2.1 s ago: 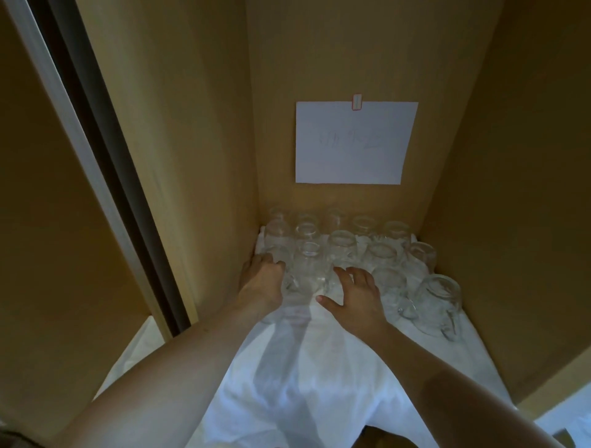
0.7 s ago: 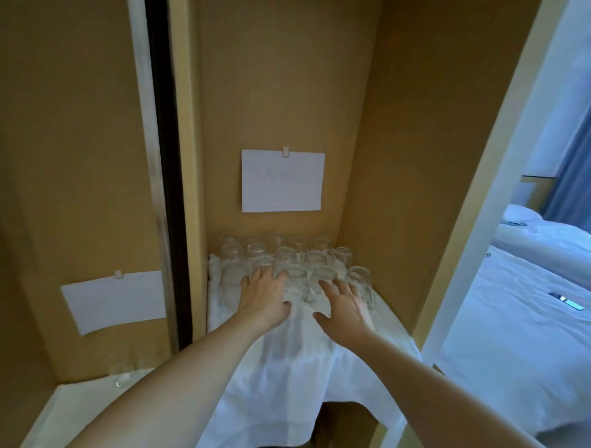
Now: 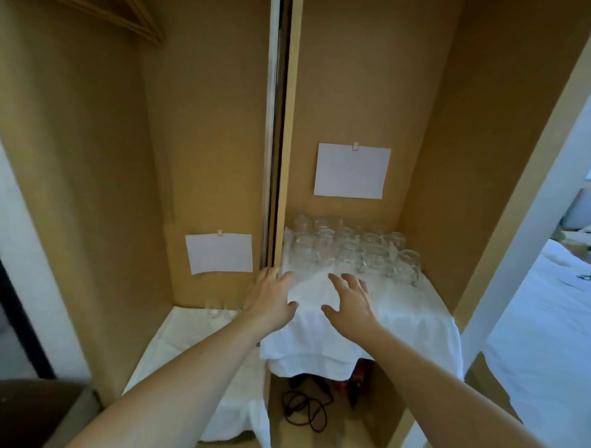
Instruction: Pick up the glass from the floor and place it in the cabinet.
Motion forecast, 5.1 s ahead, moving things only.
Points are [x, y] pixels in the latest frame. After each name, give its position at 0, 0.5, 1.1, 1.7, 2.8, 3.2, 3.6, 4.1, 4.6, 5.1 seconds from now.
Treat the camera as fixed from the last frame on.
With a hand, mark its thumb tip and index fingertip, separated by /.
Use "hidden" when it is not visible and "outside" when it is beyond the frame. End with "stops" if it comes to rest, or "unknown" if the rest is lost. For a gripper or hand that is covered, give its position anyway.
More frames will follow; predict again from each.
clear glass tumbler: [214, 308] [214, 308] [214, 308] [214, 308] [214, 308] [214, 308] [212, 308] [207, 305] [198, 281] [183, 250]
clear glass tumbler: [231, 308] [231, 308] [231, 308] [231, 308] [231, 308] [231, 308] [232, 307] [229, 302] [219, 279] [209, 251]
left hand: [300, 300]/[295, 273] [211, 297]/[208, 267] [138, 294]/[142, 269] [149, 286]/[148, 271] [204, 292]/[196, 286] [209, 304]/[199, 296] [216, 305]/[209, 296] [212, 300]/[206, 292] [202, 277]/[196, 268] [183, 245]/[175, 233]
right hand: [324, 302]/[334, 271] [238, 308]/[249, 279] [166, 309]/[188, 285] [169, 296]/[185, 278] [216, 302]/[229, 297] [223, 303]/[237, 297] [221, 306]/[238, 299] [217, 300]/[229, 296] [207, 278]/[220, 271] [194, 247]/[213, 240]

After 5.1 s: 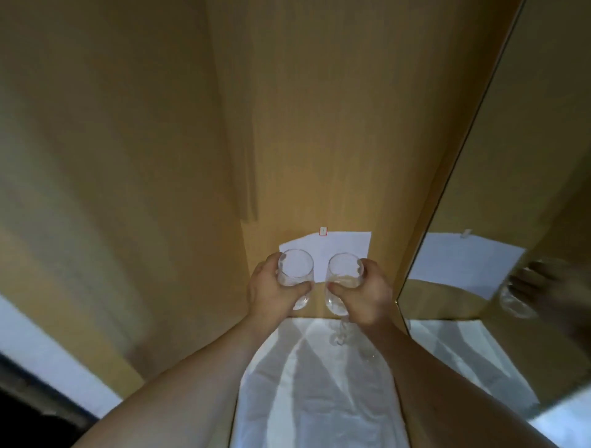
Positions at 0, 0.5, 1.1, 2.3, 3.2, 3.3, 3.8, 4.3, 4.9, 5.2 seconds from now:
clear glass tumbler: [296, 276] [301, 275] outside outside outside outside outside outside outside outside
clear glass tumbler: [344, 282] [407, 288] outside outside outside outside outside outside outside outside
left hand: [312, 284]/[288, 258] [356, 295]/[281, 218] unknown
right hand: [328, 283]/[352, 265] [382, 280]/[425, 264] unknown

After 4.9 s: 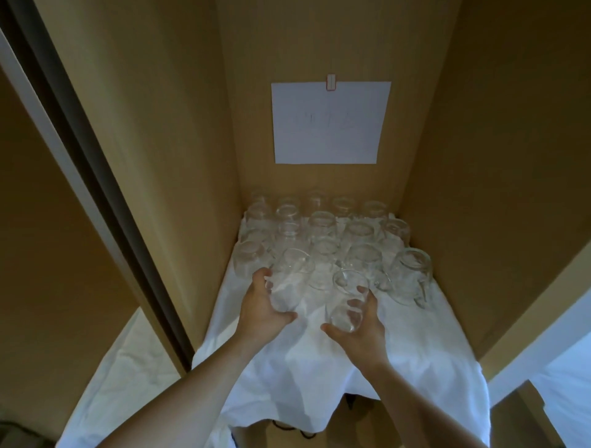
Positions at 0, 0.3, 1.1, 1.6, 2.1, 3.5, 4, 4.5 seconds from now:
clear glass tumbler: [347, 300] [346, 299] [345, 301] [346, 294] [321, 283] hidden [324, 277] [324, 277]
left hand: [301, 317]/[273, 275] [267, 303]/[276, 259] [290, 287]/[296, 247] [291, 287]/[295, 245] [289, 286]/[294, 245] [276, 297]/[263, 258] [226, 344]/[214, 297] [66, 422]/[55, 361]
right hand: [321, 326]/[356, 288] [321, 326]/[355, 287] [322, 330]/[357, 284] [341, 319]/[360, 270] [315, 299]/[314, 256] [280, 307]/[286, 257] [227, 348]/[240, 290] [96, 438]/[122, 366]

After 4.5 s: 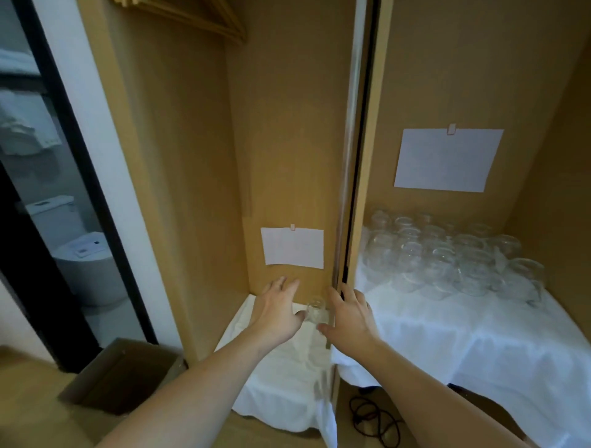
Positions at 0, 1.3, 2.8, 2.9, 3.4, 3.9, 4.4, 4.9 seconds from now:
dimpled glass mug with handle: [316, 310] [316, 310] [316, 310] [316, 310] [316, 307] [303, 304] [286, 270] [265, 225]
tall clear glass tumbler: hidden [326, 318] [326, 318] [326, 318] [327, 321] [318, 315] [306, 285] [291, 232]
left hand: [308, 306]/[297, 274] [277, 296]/[269, 280] [302, 317]/[296, 313] [305, 318]/[299, 314] [309, 319]/[304, 320] [298, 311]/[292, 313] [281, 275]/[272, 279] [264, 229]/[252, 235]
right hand: [319, 322]/[329, 287] [281, 307]/[294, 293] [310, 322]/[334, 327] [312, 321]/[337, 327] [314, 321]/[334, 329] [305, 317]/[324, 320] [295, 287]/[311, 291] [276, 238]/[294, 234]

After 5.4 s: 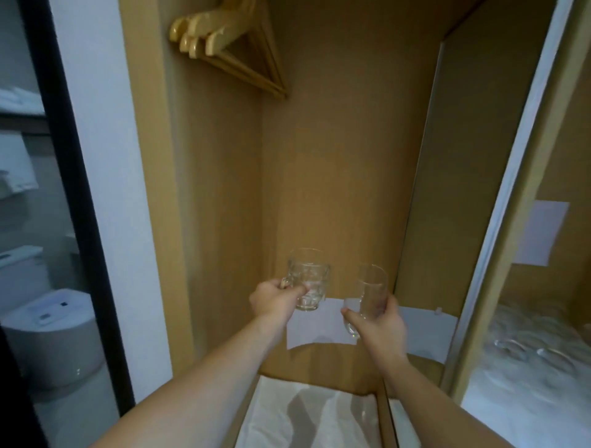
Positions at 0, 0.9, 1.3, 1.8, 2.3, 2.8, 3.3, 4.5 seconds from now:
dimpled glass mug with handle: [307, 279] [306, 333] [374, 363] [586, 418] outside outside outside outside
tall clear glass tumbler: [366, 299] [409, 379] [512, 437] outside outside outside outside outside
left hand: [310, 283]/[296, 293] [305, 350]/[264, 364] [376, 387]/[329, 393] outside outside outside outside/[584, 378] outside/[585, 373]
right hand: [344, 307]/[373, 294] [367, 383]/[437, 353] [450, 432]/[536, 407] outside outside outside outside outside

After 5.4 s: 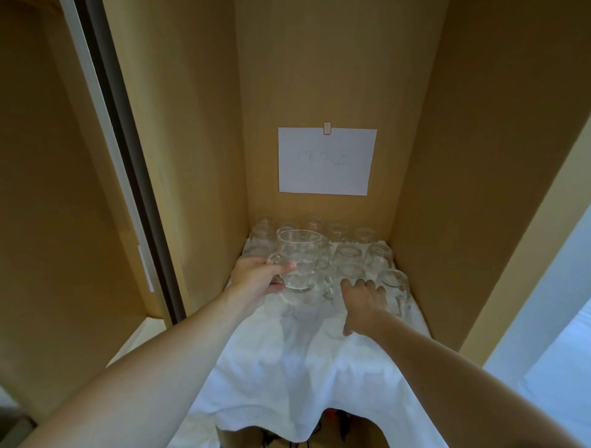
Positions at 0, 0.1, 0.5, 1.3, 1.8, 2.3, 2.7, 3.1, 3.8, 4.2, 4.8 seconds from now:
dimpled glass mug with handle: [299, 260] [298, 257] [290, 256] [320, 238] [380, 244] [385, 318] [374, 321] [374, 322] [372, 331] stops
tall clear glass tumbler: [346, 311] [341, 310] [333, 309] [338, 307] stops
left hand: [296, 267]/[282, 271] [295, 266]/[281, 270] [286, 264]/[273, 269] [313, 248]/[302, 251] [367, 257]/[354, 254] [339, 276]/[331, 255] [331, 283]/[329, 257] [341, 297]/[343, 273] [318, 275]/[312, 249] [287, 249]/[284, 227] [284, 239]/[280, 228]
right hand: [345, 332]/[348, 292] [341, 325]/[341, 289] [328, 315]/[329, 278] [314, 268]/[333, 244] [390, 254]/[384, 244] [376, 325]/[398, 285] [365, 323]/[379, 286] [362, 325]/[375, 288] [346, 295]/[363, 262] [313, 264]/[331, 236] [305, 246]/[319, 227]

